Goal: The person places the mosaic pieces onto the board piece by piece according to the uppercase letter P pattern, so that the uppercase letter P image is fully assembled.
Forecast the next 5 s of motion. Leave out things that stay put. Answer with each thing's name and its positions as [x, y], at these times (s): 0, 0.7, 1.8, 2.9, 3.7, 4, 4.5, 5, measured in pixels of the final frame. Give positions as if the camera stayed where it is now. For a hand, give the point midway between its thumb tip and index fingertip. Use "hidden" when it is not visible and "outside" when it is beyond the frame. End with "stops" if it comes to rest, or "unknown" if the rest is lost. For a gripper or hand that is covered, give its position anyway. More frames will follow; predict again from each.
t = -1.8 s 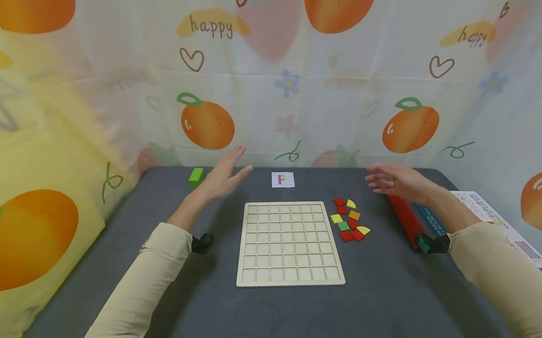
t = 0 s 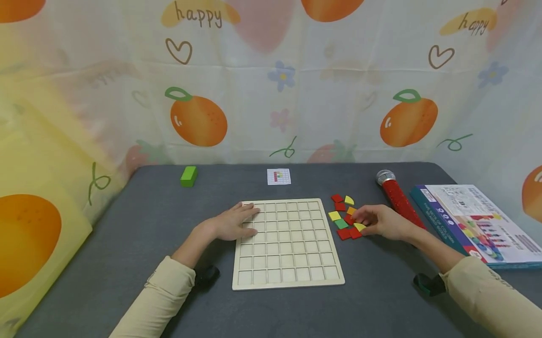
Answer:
yellow quarter-circle tile: [359, 226] [358, 226] [334, 208] [303, 210] [295, 213] stops
right hand: [350, 226] [347, 225] [329, 209] [299, 207] [290, 212] [289, 212] [288, 208] [302, 192]

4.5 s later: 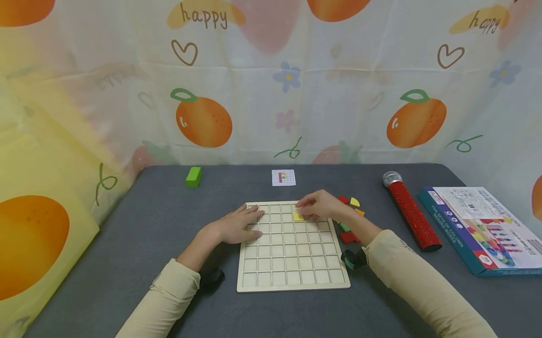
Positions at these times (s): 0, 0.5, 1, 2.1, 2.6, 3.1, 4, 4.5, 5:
orange square tile: [359, 212] [359, 212] [359, 212] [359, 212] [361, 215] [363, 217] [362, 211] [349, 206] [332, 206]
right hand: [293, 210] [307, 193] [328, 186] [342, 195] [350, 204] [355, 213] [355, 210] [344, 205] [328, 206]

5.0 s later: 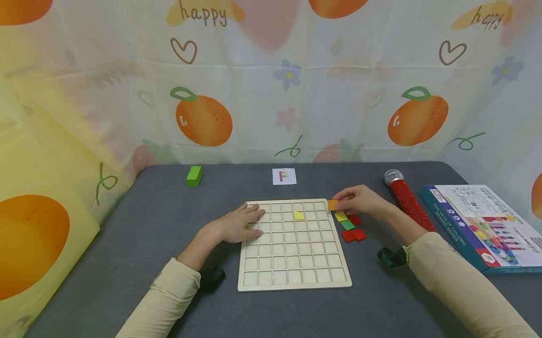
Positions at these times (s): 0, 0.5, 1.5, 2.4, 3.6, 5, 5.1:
orange square tile: [333, 205] [317, 207] [297, 212] [288, 215] stops
right hand: [329, 204] [312, 206] [292, 210] [285, 211] [316, 192] [344, 214] [345, 217]

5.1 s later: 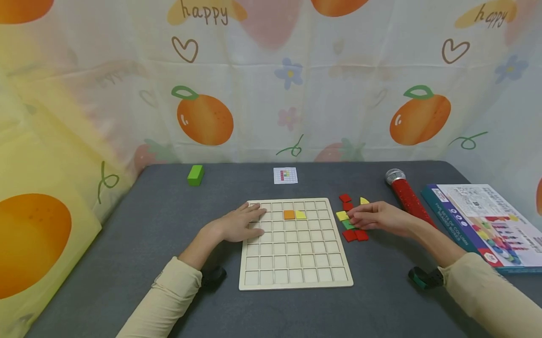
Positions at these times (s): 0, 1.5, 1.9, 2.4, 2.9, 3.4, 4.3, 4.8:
red square tile: [362, 235] [359, 224] [352, 220] [336, 214] [321, 212] [308, 212] [289, 213] [285, 213]
right hand: [347, 216] [350, 223] [345, 217] [331, 213] [316, 210] [302, 209] [285, 209] [278, 211]

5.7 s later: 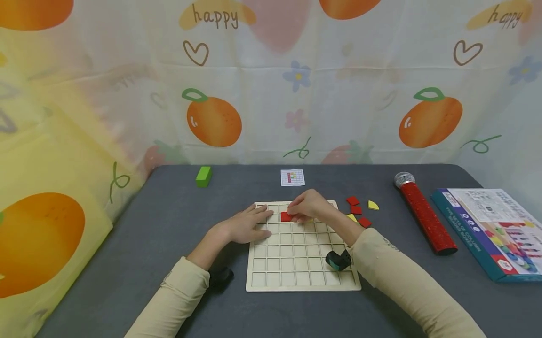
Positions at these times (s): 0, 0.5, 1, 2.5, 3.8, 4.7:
right hand: [282, 212] [281, 209] [286, 205] [336, 209] [343, 225] [350, 240]

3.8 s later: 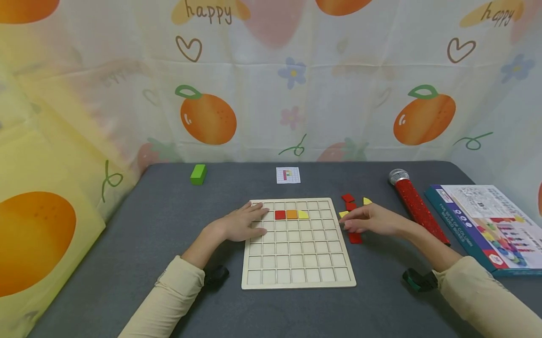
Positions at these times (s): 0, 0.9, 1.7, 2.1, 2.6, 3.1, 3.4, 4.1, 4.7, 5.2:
red square tile: [355, 238] [358, 240] [354, 228] [347, 223] [330, 221] [313, 223] [303, 224] [292, 223] [285, 225] [283, 225]
right hand: [338, 223] [345, 238] [346, 228] [341, 221] [325, 219] [309, 221] [298, 222] [287, 221] [279, 221] [278, 222]

